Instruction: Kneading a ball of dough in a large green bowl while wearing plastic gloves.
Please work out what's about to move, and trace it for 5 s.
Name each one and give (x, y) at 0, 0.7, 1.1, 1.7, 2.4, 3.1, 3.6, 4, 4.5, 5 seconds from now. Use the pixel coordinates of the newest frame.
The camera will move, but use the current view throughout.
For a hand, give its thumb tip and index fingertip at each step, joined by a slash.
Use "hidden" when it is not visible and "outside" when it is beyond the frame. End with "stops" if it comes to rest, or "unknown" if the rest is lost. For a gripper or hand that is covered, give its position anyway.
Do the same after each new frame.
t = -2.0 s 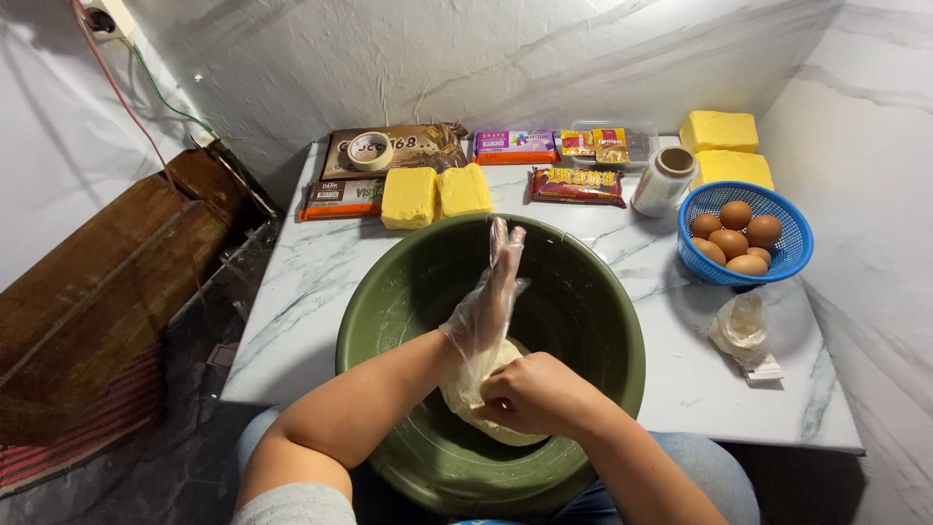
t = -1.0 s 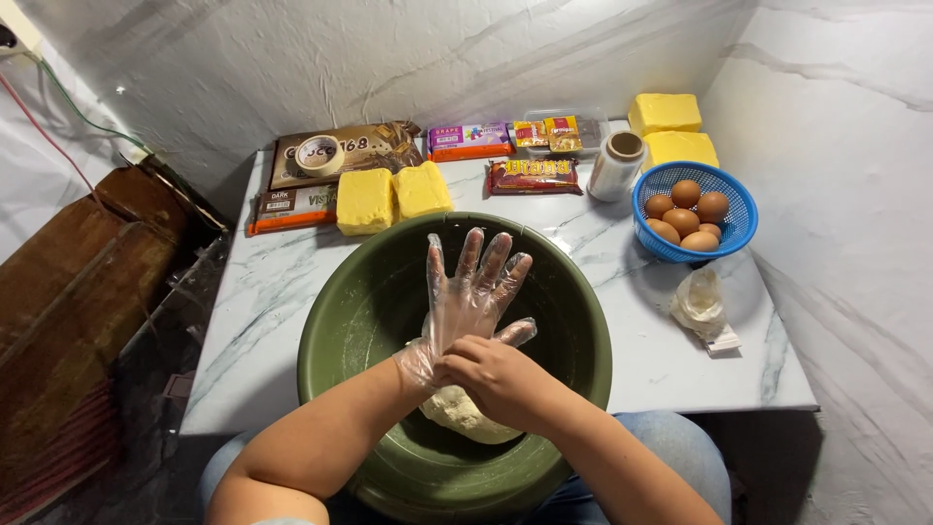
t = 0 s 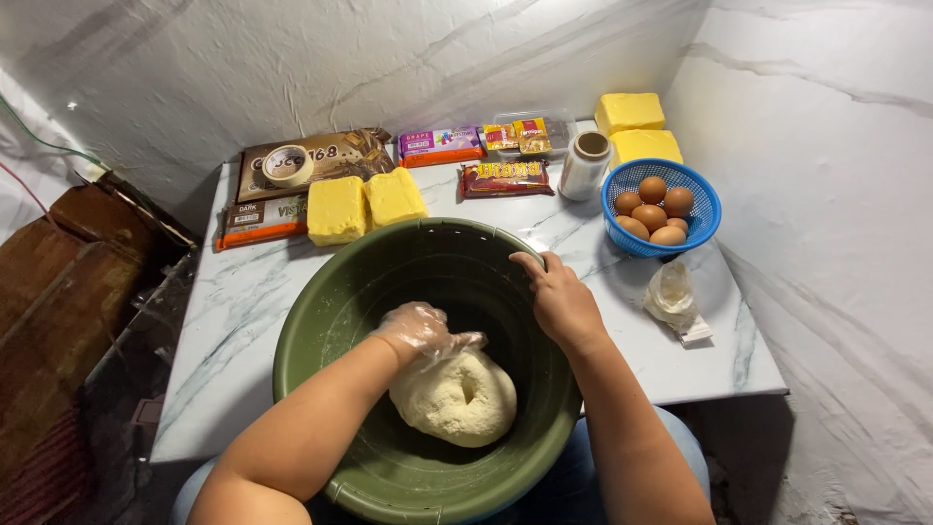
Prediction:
ball of pale dough: (455, 395) (451, 405) (455, 407) (467, 391) (459, 422) (460, 389) (475, 384) (492, 376) (484, 339) (427, 371)
left hand: (480, 341)/(439, 334) (482, 358)/(437, 355) (516, 314)/(503, 358) (527, 438)/(507, 428) (507, 364)/(520, 316) (442, 373)/(406, 362) (487, 345)/(450, 338) (493, 354)/(480, 328) (471, 325)/(447, 321) (490, 463)/(468, 434)
right hand: (538, 286)/(516, 255) (538, 283)/(514, 256) (537, 283)/(513, 256) (550, 300)/(508, 265) (536, 287)/(511, 265) (532, 282)/(506, 260) (537, 283)/(513, 263) (536, 283)/(510, 264) (538, 282)/(517, 269) (543, 289)/(514, 271)

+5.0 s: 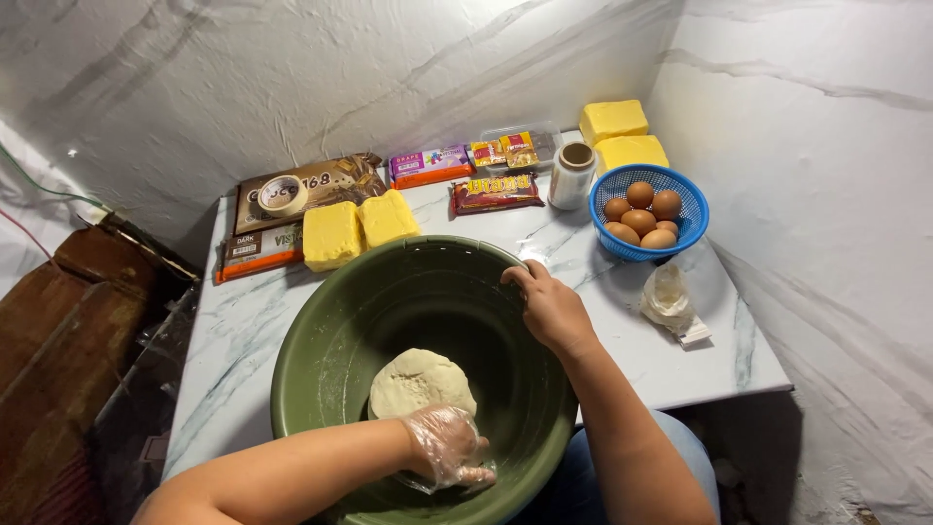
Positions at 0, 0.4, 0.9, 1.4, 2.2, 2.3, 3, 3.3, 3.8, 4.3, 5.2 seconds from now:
ball of pale dough: (423, 389) (422, 385) (438, 417) (473, 373) (466, 375) (469, 376) (478, 390) (484, 383) (482, 388) (472, 370) (476, 410)
left hand: (494, 479)/(472, 451) (495, 426)/(506, 341) (483, 370)/(455, 356) (483, 353)/(450, 352) (502, 351)/(491, 349) (514, 336)/(500, 347) (485, 440)/(501, 371) (494, 403)/(482, 356) (495, 378)/(481, 361) (485, 353)/(466, 350) (496, 379)/(462, 387)

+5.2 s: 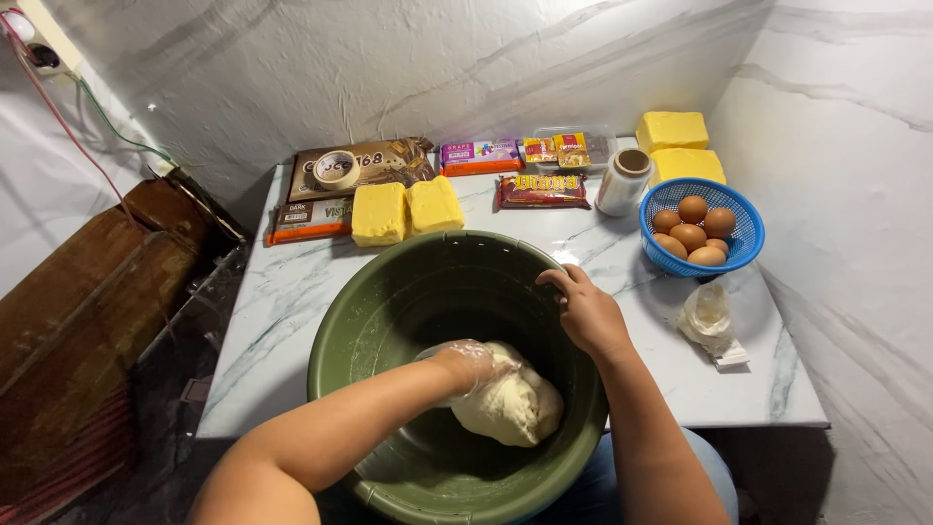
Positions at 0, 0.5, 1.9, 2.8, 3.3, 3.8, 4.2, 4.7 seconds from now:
ball of pale dough: (504, 397) (505, 382) (516, 407) (475, 380) (462, 388) (469, 384) (486, 404) (486, 404)
left hand: (529, 370)/(492, 373) (523, 324)/(502, 338) (533, 426)/(528, 387) (464, 367)/(453, 353) (441, 374)/(428, 356) (440, 356)/(472, 318) (378, 377)/(429, 243) (445, 289)/(380, 230)
right hand: (559, 297)/(539, 282) (561, 297)/(539, 281) (567, 305)/(540, 288) (560, 296)/(539, 282) (560, 296)/(541, 285) (559, 294)/(541, 286) (558, 297)/(541, 289) (467, 382)/(494, 354)

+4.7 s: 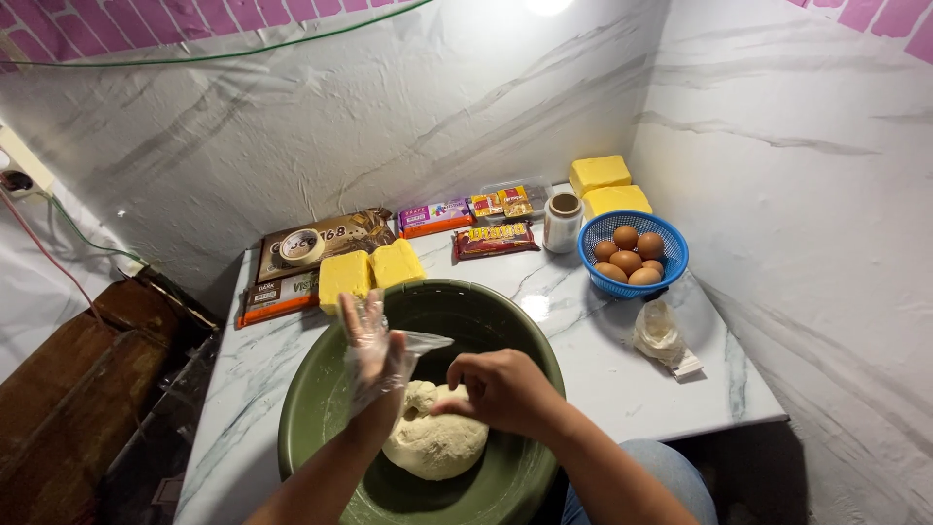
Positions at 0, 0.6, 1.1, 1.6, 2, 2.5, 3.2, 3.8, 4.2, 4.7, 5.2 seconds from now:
ball of pale dough: (434, 433) (434, 433) (434, 433) (434, 433) (434, 433) (434, 433) (434, 433) (451, 438) (454, 423) (454, 414) (494, 434)
left hand: (398, 334)/(338, 292) (461, 356)/(413, 294) (467, 369)/(443, 301) (460, 362)/(440, 302) (456, 353)/(431, 296) (383, 313)/(382, 286) (356, 305)/(337, 269) (499, 420)/(465, 403) (485, 378)/(468, 383) (466, 335)/(465, 362) (537, 390)/(491, 406)
right hand: (434, 422)/(457, 391) (438, 390)/(456, 395) (417, 403)/(445, 377) (451, 394)/(419, 411) (451, 402)/(422, 419) (389, 471)/(400, 433) (410, 506)/(408, 509) (503, 350)/(498, 311) (504, 351)/(502, 303) (536, 340)/(509, 288) (534, 339)/(512, 287)

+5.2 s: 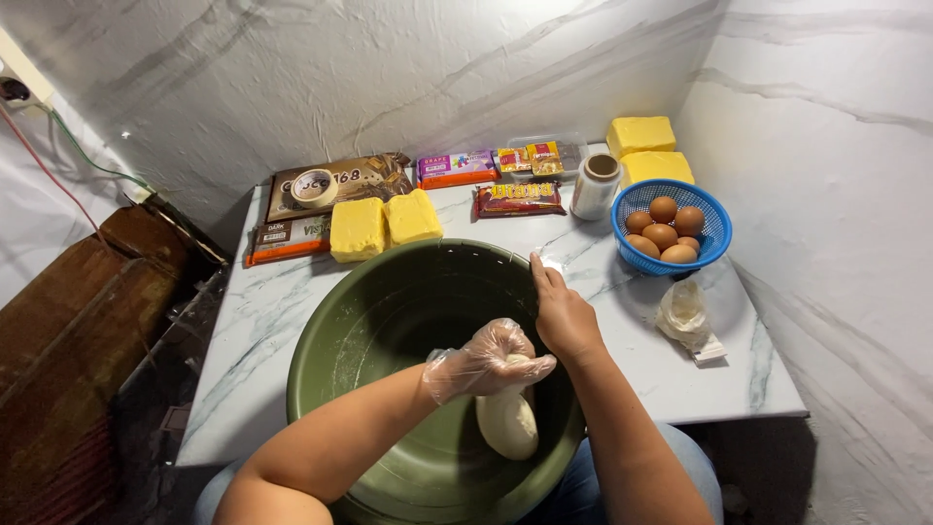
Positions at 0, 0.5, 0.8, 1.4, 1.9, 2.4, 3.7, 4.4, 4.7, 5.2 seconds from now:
ball of pale dough: (506, 408) (446, 432) (459, 425) (461, 416) (463, 416) (465, 421) (461, 360) (463, 406) (475, 406) (467, 422)
left hand: (555, 367)/(504, 378) (438, 432)/(415, 413) (444, 443)/(422, 424) (472, 394)/(449, 396) (452, 400)/(499, 339) (492, 435)/(485, 395) (488, 407)/(463, 380) (499, 414)/(498, 410) (502, 487)/(487, 448) (515, 424)/(504, 370)
right hand: (553, 310)/(535, 254) (545, 313)/(527, 260) (546, 314)/(526, 261) (548, 316)/(527, 261) (546, 318)/(524, 261) (541, 318)/(518, 263) (533, 307)/(519, 263) (543, 315)/(517, 263) (539, 311)/(516, 263) (536, 310)/(518, 263)

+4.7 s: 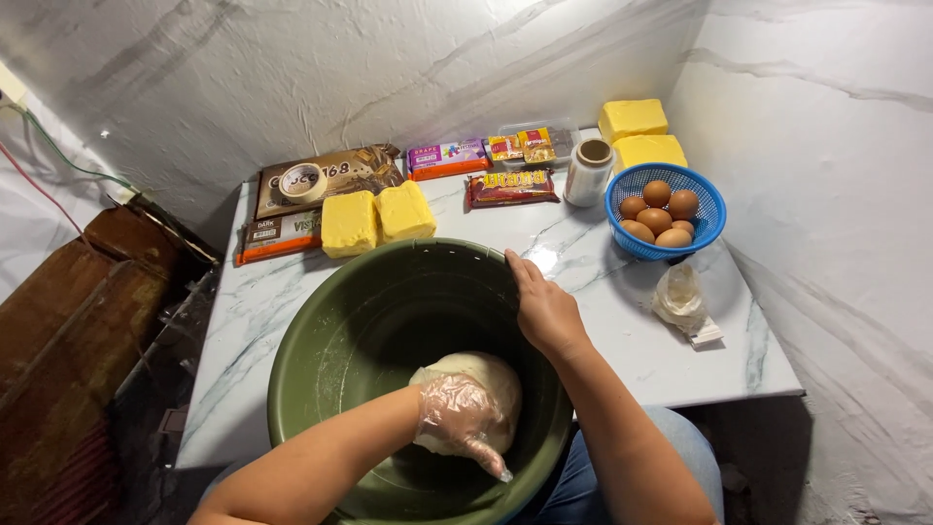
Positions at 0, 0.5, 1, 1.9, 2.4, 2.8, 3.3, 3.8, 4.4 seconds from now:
ball of pale dough: (472, 398) (465, 414) (460, 422) (450, 360) (456, 382) (457, 378) (457, 368) (453, 379) (435, 398)
left hand: (501, 477)/(485, 438) (513, 414)/(500, 360) (497, 422)/(497, 384) (438, 362)/(445, 328) (496, 488)/(471, 444) (487, 429)/(484, 420) (491, 351)/(485, 341) (511, 383)/(482, 362) (481, 373)/(457, 367)

